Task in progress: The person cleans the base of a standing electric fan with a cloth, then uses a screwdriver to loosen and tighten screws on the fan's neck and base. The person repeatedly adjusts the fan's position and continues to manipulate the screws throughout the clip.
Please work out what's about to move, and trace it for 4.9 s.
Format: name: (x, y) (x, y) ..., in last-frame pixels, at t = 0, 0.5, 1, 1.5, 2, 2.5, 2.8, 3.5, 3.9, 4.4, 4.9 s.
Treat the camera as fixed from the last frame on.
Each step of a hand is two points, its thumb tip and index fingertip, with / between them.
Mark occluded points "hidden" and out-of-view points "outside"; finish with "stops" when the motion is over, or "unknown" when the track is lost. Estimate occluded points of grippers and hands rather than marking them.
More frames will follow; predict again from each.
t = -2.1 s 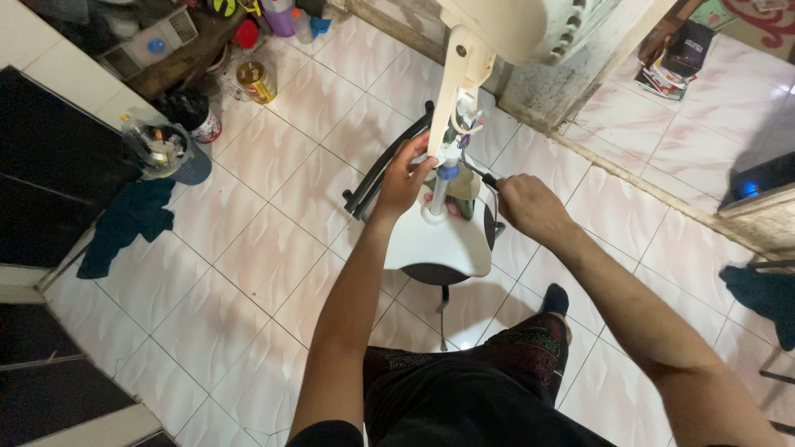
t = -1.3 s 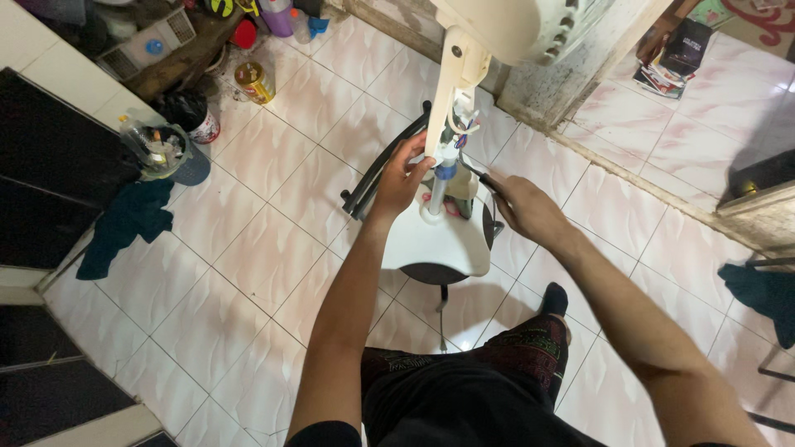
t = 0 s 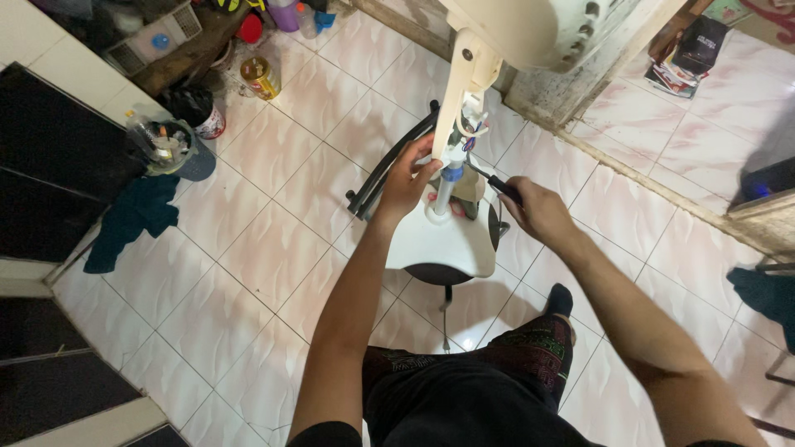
right hand: (502, 200)/(507, 190) (513, 185)/(530, 160) (510, 192)/(501, 183) (522, 182)/(516, 176) (509, 184)/(513, 183) (519, 182)/(511, 172) (521, 202)/(494, 183) (505, 196)/(511, 164) (507, 193)/(508, 179) (509, 181)/(505, 175) (507, 195)/(507, 181)

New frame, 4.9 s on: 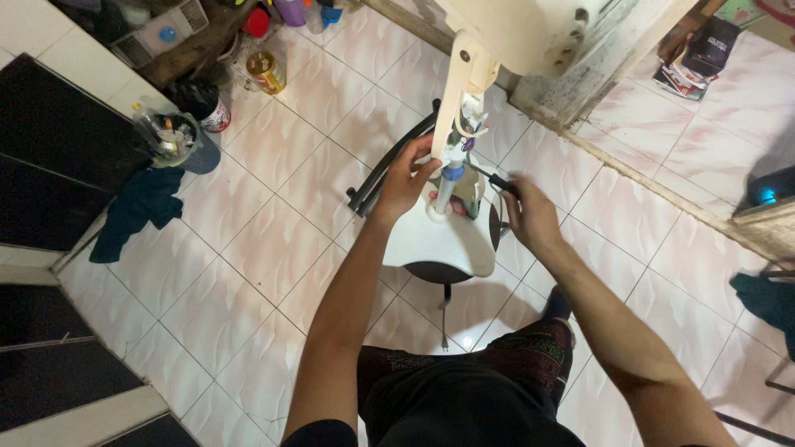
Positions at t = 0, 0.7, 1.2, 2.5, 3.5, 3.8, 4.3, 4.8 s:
right hand: (509, 196)/(509, 182) (510, 209)/(481, 188) (502, 189)/(491, 182) (510, 202)/(496, 175) (511, 200)/(497, 177) (506, 197)/(503, 168) (505, 193)/(516, 156) (516, 186)/(512, 172)

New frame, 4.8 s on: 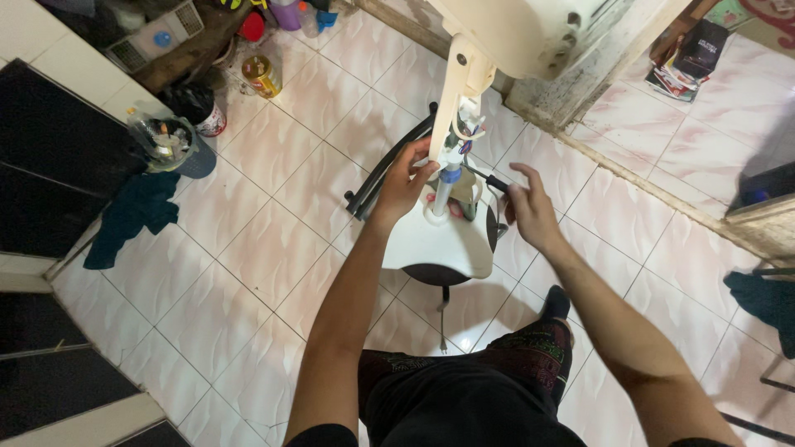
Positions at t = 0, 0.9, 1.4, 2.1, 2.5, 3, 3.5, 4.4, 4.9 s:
right hand: (513, 188)/(509, 175) (501, 197)/(496, 171) (499, 194)/(495, 180) (487, 187)/(479, 203) (507, 209)/(474, 187) (492, 195)/(494, 194) (499, 180)/(495, 200) (495, 194)/(492, 198) (502, 185)/(496, 202)

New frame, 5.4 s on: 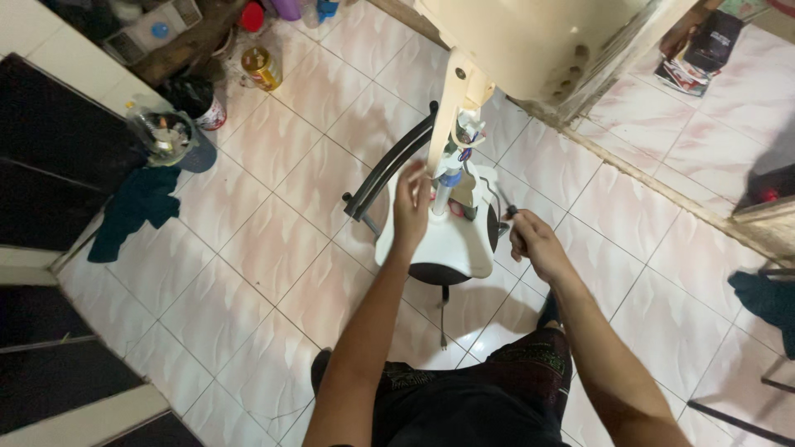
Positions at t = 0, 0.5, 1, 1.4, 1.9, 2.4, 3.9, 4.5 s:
black-handled screwdriver: (511, 210) (563, 187) (574, 146) (565, 159) (561, 142) (527, 98) (497, 117) (502, 86)
cream plastic fan neck cover: (463, 190) (478, 185) (553, 179) (544, 192) (561, 190) (503, 136) (513, 131) (515, 145)
left hand: (432, 184)/(421, 165) (491, 196)/(462, 184) (513, 197)/(496, 175) (477, 200)/(470, 184) (523, 211)/(488, 195) (492, 178)/(482, 170) (526, 131)/(462, 153) (499, 128)/(448, 174)
right hand: (516, 214)/(504, 223) (562, 187)/(560, 195) (571, 158)/(557, 158) (557, 192)/(542, 177) (561, 155)/(556, 160) (526, 126)/(504, 114) (500, 158)/(484, 125) (509, 109)/(492, 103)

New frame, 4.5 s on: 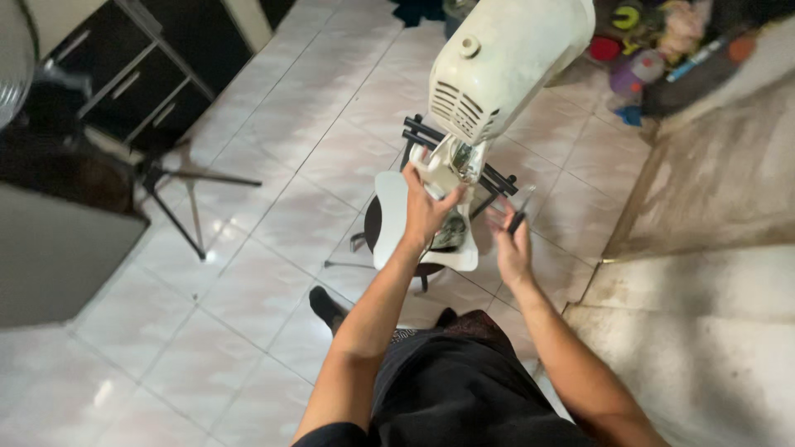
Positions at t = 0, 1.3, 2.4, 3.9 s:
black-handled screwdriver: (518, 217) (543, 177) (540, 159) (545, 154)
cream plastic fan neck cover: (437, 174) (440, 199) (507, 168) (505, 173)
left hand: (464, 188)/(423, 155) (466, 215)/(444, 186) (526, 185)/(489, 147) (479, 162)/(481, 143)
right hand: (499, 228)/(502, 211) (527, 189)/(529, 183) (533, 183)/(537, 175) (513, 174)/(515, 156)

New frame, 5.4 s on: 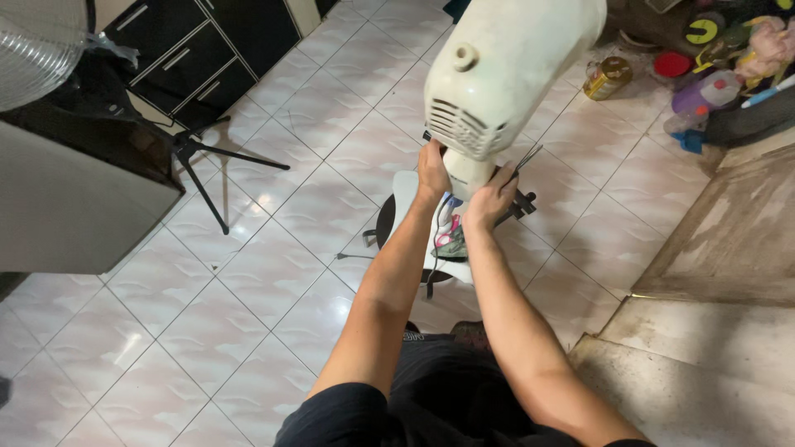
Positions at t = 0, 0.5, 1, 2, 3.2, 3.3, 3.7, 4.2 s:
black-handled screwdriver: (519, 166) (531, 160) (505, 161) (517, 234) outside outside outside outside
cream plastic fan neck cover: (466, 173) (477, 168) (479, 165) (511, 159) stops
left hand: (434, 138)/(458, 140) (440, 126)/(460, 121) (473, 130)/(486, 123) (457, 195)/(445, 149) outside outside outside outside
right hand: (514, 163)/(498, 161) (521, 157)/(519, 145) (484, 149)/(499, 139) (496, 227)/(525, 220) outside outside outside outside

